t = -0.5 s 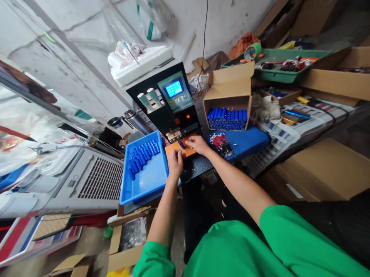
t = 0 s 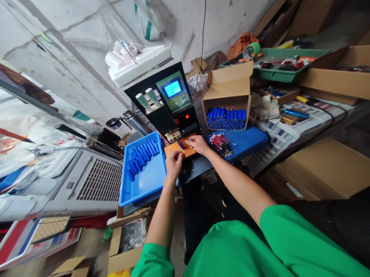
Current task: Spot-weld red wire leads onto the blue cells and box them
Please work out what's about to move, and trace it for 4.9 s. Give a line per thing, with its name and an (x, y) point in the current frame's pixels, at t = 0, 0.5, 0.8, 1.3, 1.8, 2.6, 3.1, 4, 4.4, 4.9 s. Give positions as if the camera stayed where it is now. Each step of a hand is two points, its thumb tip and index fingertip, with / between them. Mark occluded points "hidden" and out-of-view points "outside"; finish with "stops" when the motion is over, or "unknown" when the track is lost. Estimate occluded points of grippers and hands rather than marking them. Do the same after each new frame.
short red wire lead: hidden (183, 147) (183, 147) (185, 145) (187, 141) (185, 140) (180, 141) (180, 141) (180, 141) hidden
left hand: (182, 153)/(182, 154) (183, 148)/(183, 150) (182, 147)/(182, 150) (183, 152)/(183, 148) stops
right hand: (184, 140)/(190, 145) (184, 147)/(186, 147) (184, 146)/(186, 147) (186, 143)/(188, 145) (187, 140)/(188, 143) (186, 139)/(188, 142) (180, 140)/(182, 143) (180, 141)/(181, 143) (180, 141)/(181, 143) (184, 141)/(185, 139)

